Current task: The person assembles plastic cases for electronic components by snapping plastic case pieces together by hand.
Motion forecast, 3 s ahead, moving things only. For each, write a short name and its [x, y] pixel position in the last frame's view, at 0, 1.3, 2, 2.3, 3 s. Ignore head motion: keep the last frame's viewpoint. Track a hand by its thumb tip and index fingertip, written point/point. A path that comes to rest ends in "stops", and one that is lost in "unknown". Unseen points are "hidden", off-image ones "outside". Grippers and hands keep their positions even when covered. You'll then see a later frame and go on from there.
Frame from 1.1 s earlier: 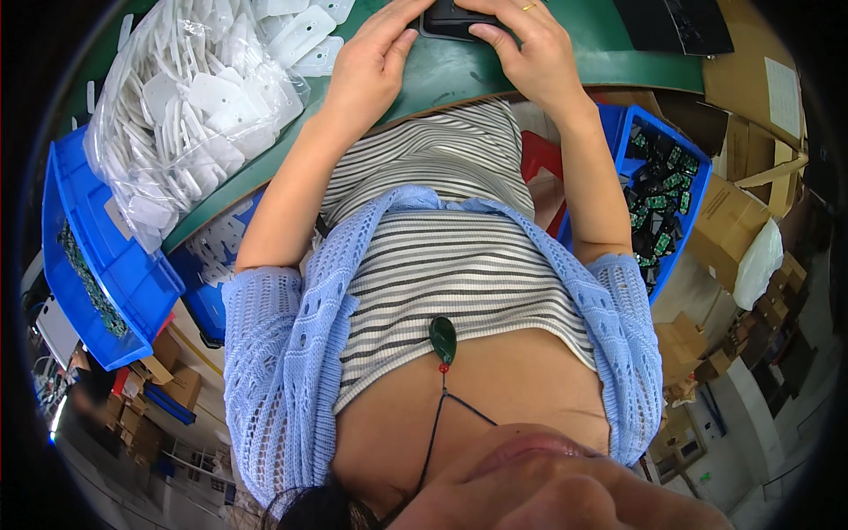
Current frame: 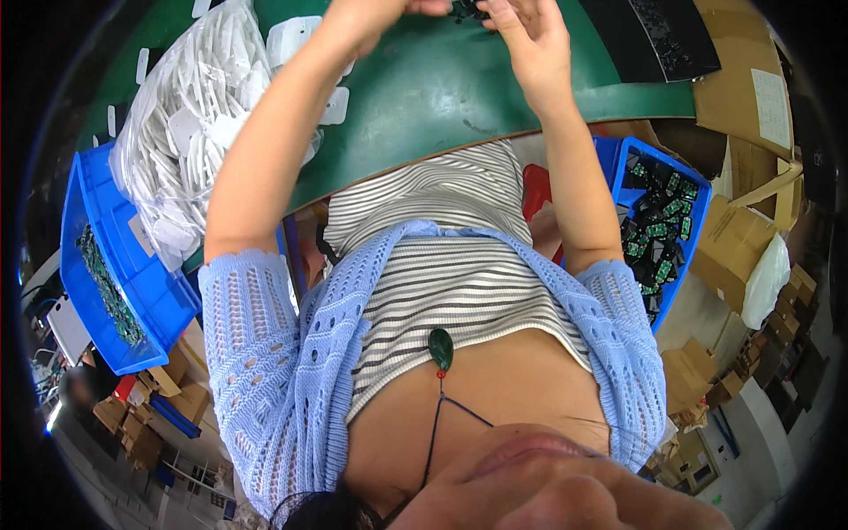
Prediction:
white plastic case cover: hidden hidden [347, 84] [430, 165] [455, 143]
left hand: outside [304, 64]/[297, 16] [346, 104]/[347, 34] [424, 182]/[434, 133] [453, 159]/[447, 98]
right hand: [490, 5]/outside [512, 22]/[522, 21] outside outside outside

